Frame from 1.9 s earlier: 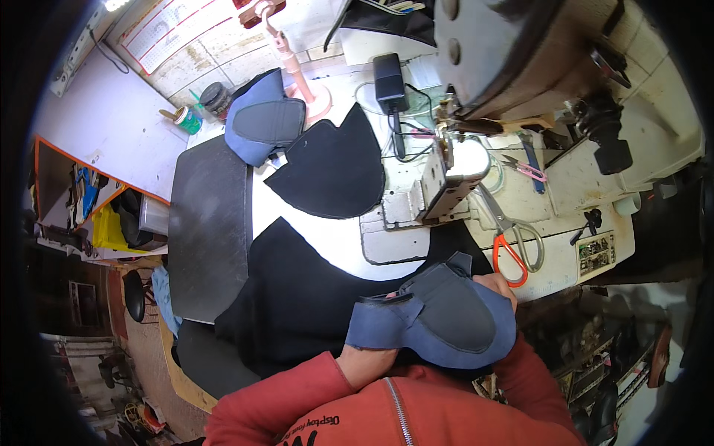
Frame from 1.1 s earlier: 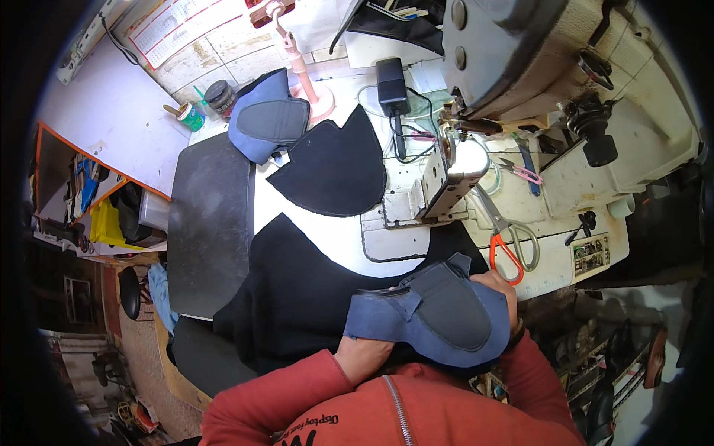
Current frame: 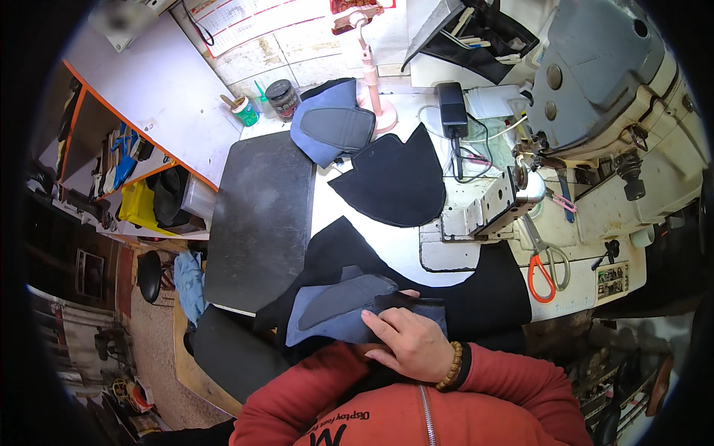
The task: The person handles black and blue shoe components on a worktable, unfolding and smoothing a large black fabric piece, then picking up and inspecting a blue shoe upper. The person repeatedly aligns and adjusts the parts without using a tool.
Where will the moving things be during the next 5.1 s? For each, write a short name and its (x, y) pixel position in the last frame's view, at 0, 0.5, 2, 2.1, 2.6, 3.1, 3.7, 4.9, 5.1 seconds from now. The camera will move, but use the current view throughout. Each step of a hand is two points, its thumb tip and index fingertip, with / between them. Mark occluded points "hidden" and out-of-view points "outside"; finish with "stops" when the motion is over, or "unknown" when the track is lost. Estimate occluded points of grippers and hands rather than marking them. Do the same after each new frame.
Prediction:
blue shoe upper with dark gray panel: (351, 307) (373, 300) (394, 176) stops
large black fabric piece: (351, 256) (351, 256) (366, 321) (374, 309) (398, 313) (338, 306) (353, 292) (368, 260) (364, 274)
left hand: (394, 308)/(409, 294) (412, 355)/(417, 330) (234, 271)/(237, 263) (258, 239)/(246, 216) (364, 356)/(365, 315) (385, 327)/(384, 336) (394, 318)/(391, 319) (408, 290)/(404, 289) (402, 305)/(400, 307)
right hand: (371, 352)/(363, 316) (407, 303)/(397, 261) (483, 304)/(494, 304) (488, 302)/(499, 301) (456, 337)/(463, 320) (390, 359)/(384, 348) unknown

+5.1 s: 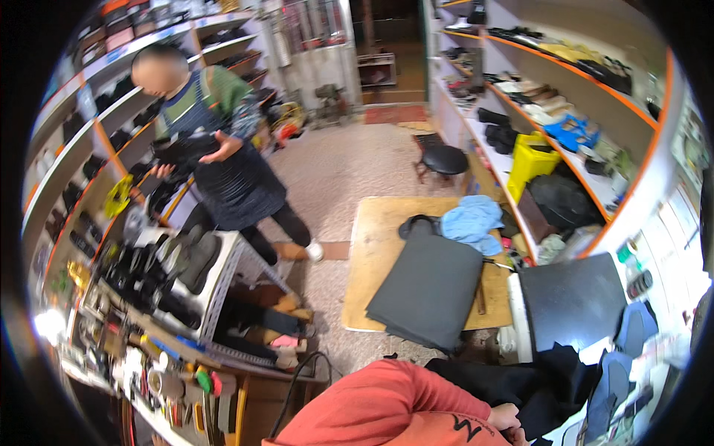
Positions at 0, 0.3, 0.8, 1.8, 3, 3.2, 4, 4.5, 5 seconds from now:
large black fabric piece: (530, 387) (550, 397) (514, 426) (564, 444) outside outside outside outside (530, 440)
left hand: (518, 424)/(511, 422) (548, 419)/(527, 429) (487, 415)/(494, 413) (495, 428)/(531, 398) (526, 430)/(522, 425) (569, 363)/(566, 361) outside (542, 361)/(549, 360) (554, 358)/(563, 337)

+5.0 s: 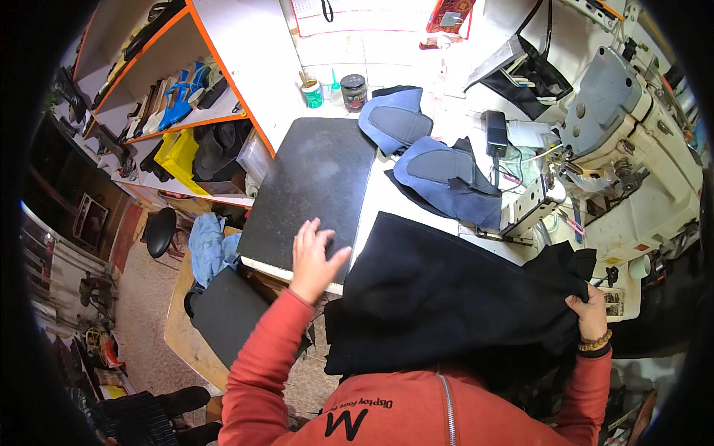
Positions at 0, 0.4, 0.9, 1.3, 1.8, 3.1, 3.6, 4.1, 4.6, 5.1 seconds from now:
large black fabric piece: (446, 301) (462, 305) (486, 325) (505, 327) (534, 300) (402, 301) (422, 310) (438, 317) (417, 329) (417, 324)
left hand: (348, 252)/(331, 231) (392, 237)/(383, 208) (498, 312)/(510, 260) (418, 285)/(388, 292) (105, 116)/(132, 98) (249, 277)/(244, 275) (278, 301)/(265, 278) (442, 297)/(438, 260) (446, 303)/(441, 265) (449, 305)/(442, 267)
right hand: (567, 299)/(564, 284) (563, 306)/(562, 289) (558, 305)/(559, 287) (573, 318)/(581, 291) (691, 243)/(682, 239) (527, 298)/(531, 294) (527, 305)/(534, 301) (524, 317)/(531, 316) outside (489, 356)/(485, 348)

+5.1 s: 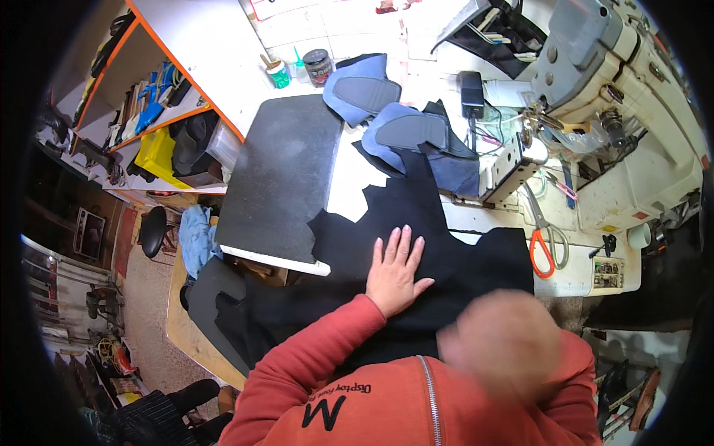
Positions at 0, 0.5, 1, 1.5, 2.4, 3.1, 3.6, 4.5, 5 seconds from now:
large black fabric piece: (396, 301) (408, 289) (406, 276) (403, 286) (406, 293) (400, 296) (402, 299) (393, 301) (394, 303)
left hand: (430, 280)/(419, 239) (424, 288)/(422, 249) (418, 198)/(424, 182) (385, 260)/(388, 231) (395, 244)/(388, 222) (384, 243)/(385, 220) (382, 249)/(393, 228) (368, 250)/(386, 226) (378, 247)/(392, 228)
right hand: (455, 343)/(448, 334) (444, 261)/(445, 238) (439, 263)/(432, 246) (438, 248)/(431, 221) (440, 246)/(445, 217) (437, 247)/(443, 223) (443, 264)/(445, 247) (432, 278)/(433, 260) (430, 280)/(430, 258)

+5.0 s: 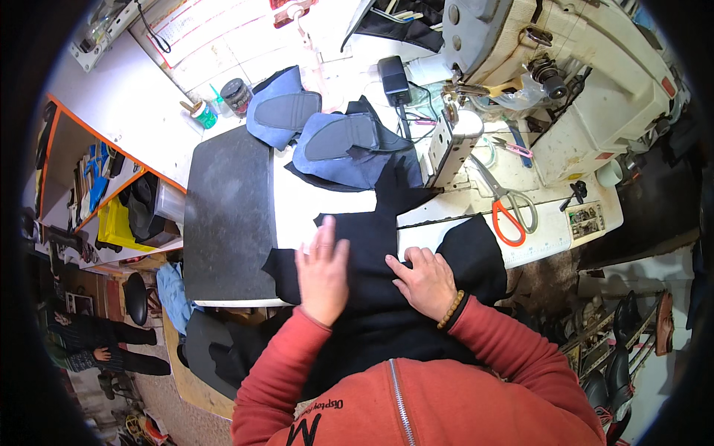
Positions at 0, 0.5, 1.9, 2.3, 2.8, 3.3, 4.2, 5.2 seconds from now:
large black fabric piece: (368, 314) (382, 316) (351, 272) (384, 305) (384, 307) (380, 307) (372, 305) (380, 302)
left hand: (336, 264)/(345, 242) (397, 301)/(397, 262) (395, 289)/(391, 285) (376, 309)/(379, 305) (374, 303)/(377, 296) (379, 300)/(379, 294) (422, 345)/(422, 317) (329, 293)/(321, 295)
right hand: (398, 281)/(391, 260) (437, 287)/(437, 253) (409, 217)/(381, 207) (388, 230)/(367, 199) (377, 227)/(364, 197) (377, 219)/(363, 198) (471, 256)/(483, 224) (503, 259)/(507, 248)

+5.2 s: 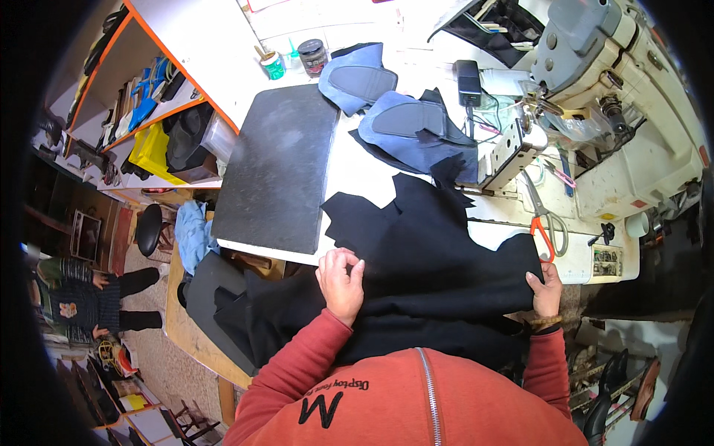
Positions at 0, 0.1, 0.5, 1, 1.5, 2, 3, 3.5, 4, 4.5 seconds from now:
large black fabric piece: (407, 284) (405, 283) (407, 283) (404, 288) (386, 286) (378, 289) (226, 331) (415, 274) (407, 264) (398, 259)
left hand: (362, 262)/(353, 262) (357, 257)/(350, 258) (431, 314)/(437, 291) (429, 307)/(434, 313) (441, 306)/(449, 309) (414, 338)/(411, 305) (122, 358)/(103, 321) (537, 397)/(559, 339) (418, 315)/(436, 293) (391, 324)/(395, 290)
right hand: (527, 275)/(533, 266) (525, 276)/(532, 270) (484, 307)/(486, 295) (436, 337)/(431, 325) (452, 340)/(458, 307) (472, 332)/(470, 304) (398, 325)/(387, 313) (340, 336)/(333, 319) (485, 367)/(473, 351) (541, 236)/(545, 217)

